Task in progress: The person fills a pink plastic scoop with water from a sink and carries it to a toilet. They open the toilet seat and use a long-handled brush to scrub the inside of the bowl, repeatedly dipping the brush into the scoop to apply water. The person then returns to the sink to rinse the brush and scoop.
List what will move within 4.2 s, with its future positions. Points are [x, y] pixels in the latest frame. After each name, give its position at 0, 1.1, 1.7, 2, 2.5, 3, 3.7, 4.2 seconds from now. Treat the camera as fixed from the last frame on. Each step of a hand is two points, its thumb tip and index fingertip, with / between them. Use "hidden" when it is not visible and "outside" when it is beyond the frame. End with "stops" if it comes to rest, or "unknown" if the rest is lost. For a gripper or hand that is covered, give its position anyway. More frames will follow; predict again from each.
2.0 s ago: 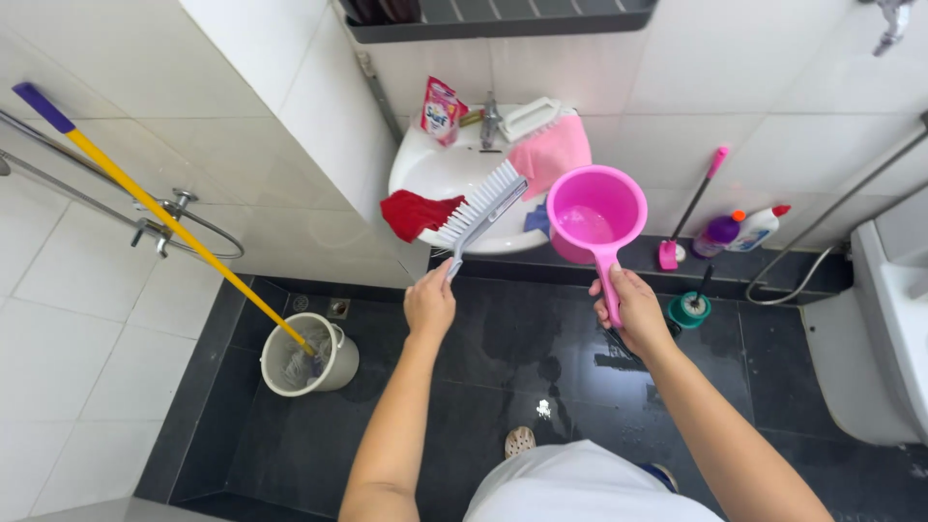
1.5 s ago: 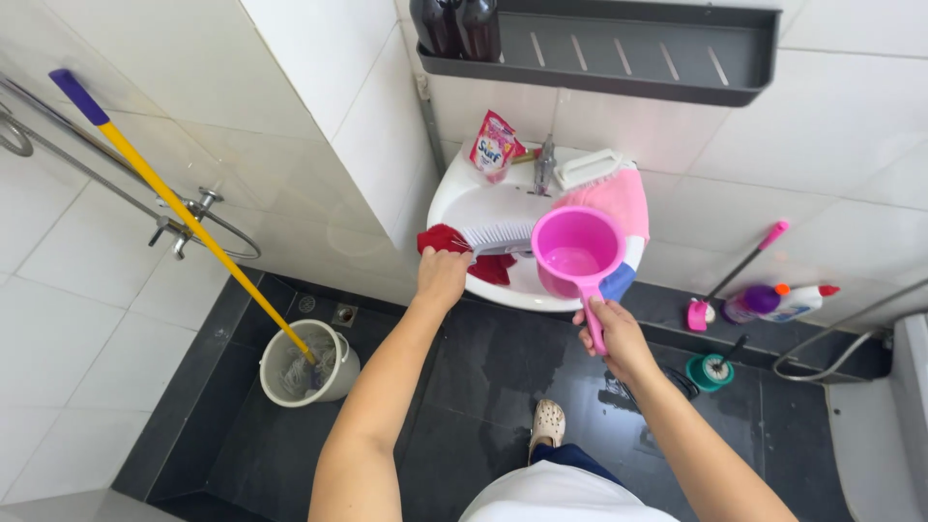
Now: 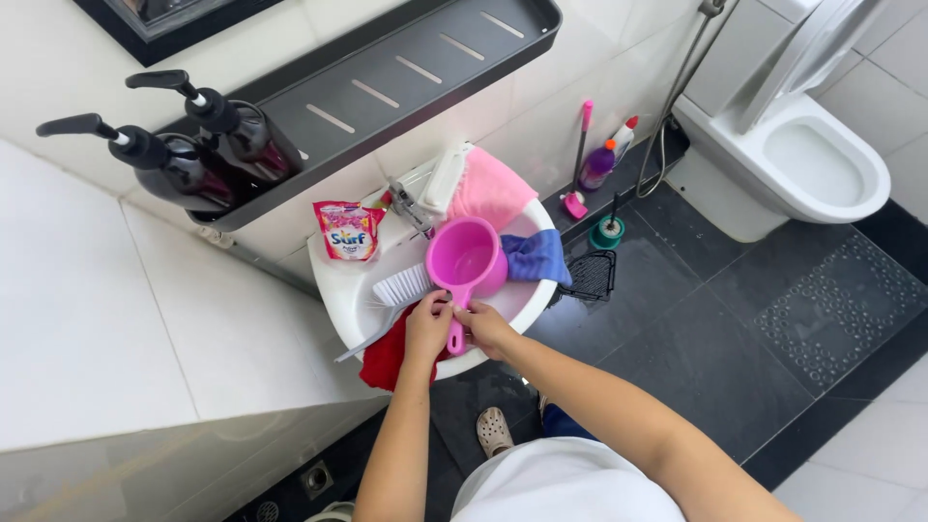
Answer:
pink plastic scoop: [465, 261] [485, 224] [483, 206] [475, 209] [475, 210] [483, 221] [466, 236] [462, 244]
chrome faucet lever: [399, 196] [399, 196] [436, 151] [429, 156] stops
left hand: [452, 302]/[445, 290] [476, 262]/[464, 254] [480, 247]/[465, 246] [474, 252]/[459, 250] [473, 251]/[456, 248] [473, 269]/[465, 262] [380, 320]/[383, 325] [359, 366]/[365, 365]
right hand: [458, 305]/[449, 307] [472, 182]/[475, 182] [461, 156]/[455, 159] [471, 156]/[464, 152] [497, 204]/[488, 191] [474, 254]/[468, 262] [481, 255]/[482, 269] [483, 259]/[484, 275]

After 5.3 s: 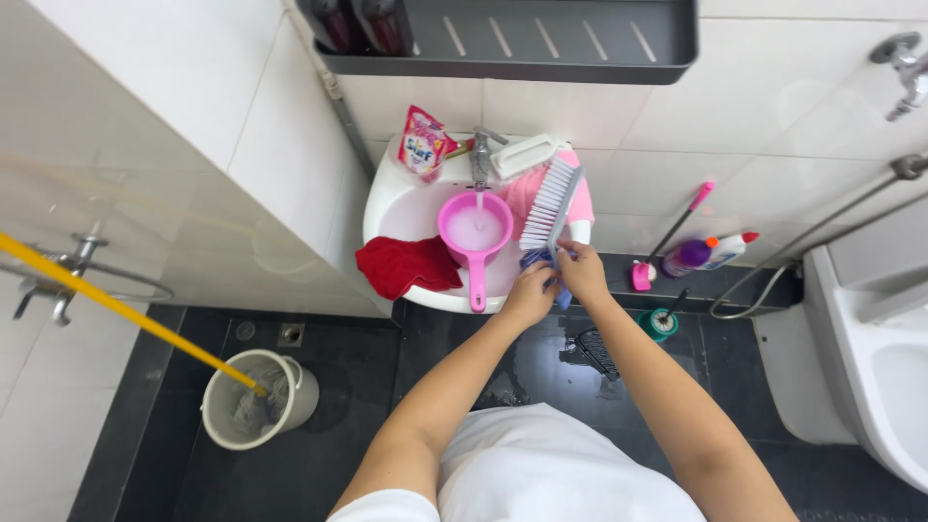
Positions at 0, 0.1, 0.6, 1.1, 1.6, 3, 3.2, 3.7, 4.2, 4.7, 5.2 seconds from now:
pink plastic scoop: [476, 229] [476, 229] [463, 220] [436, 186] [461, 203] stops
grey long-handled brush with white bristles: [552, 215] [551, 217] [534, 190] stops
chrome faucet lever: [492, 135] [492, 135] [492, 135] [461, 99] [480, 106] [480, 106] [480, 106] [480, 106] [480, 106] [480, 106] [479, 117]
left hand: [556, 286]/[557, 273] [542, 281]/[543, 272] [466, 277]/[455, 251] [386, 213]/[396, 207] [428, 211]/[436, 203] [464, 208]/[473, 202] [477, 196]/[484, 195] [469, 206]/[480, 195] [457, 200]/[460, 187] [473, 199]/[482, 196] [455, 184]/[467, 185]
right hand: [560, 251]/[557, 242] [551, 251]/[549, 240] [492, 201]/[490, 192] [470, 132]/[474, 114] [489, 202]/[481, 199] [484, 207]/[481, 198] [493, 201]/[489, 201] [485, 207]/[482, 206] [475, 202]/[469, 196] [491, 172]/[492, 159] [494, 153]/[500, 131]

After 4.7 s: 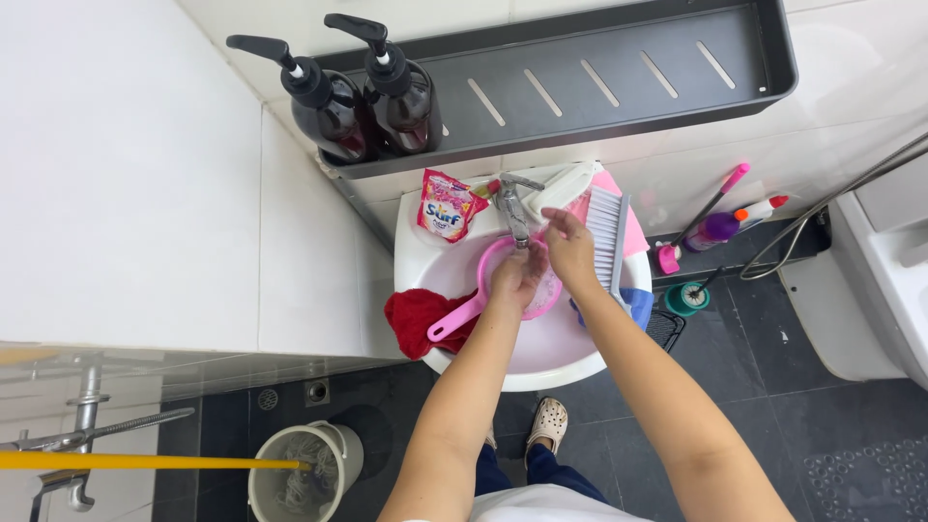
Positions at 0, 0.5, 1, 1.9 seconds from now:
pink plastic scoop: [515, 280] [515, 280] [523, 285] [523, 357]
chrome faucet lever: [522, 181] [528, 180] [514, 199] [523, 252]
left hand: [522, 248]/[532, 243] [506, 247]/[517, 241] [498, 296]/[483, 273] [477, 405]/[486, 353]
right hand: [550, 230]/[545, 214] [546, 207]/[546, 180] [539, 237]/[524, 210] [559, 367]/[567, 363]

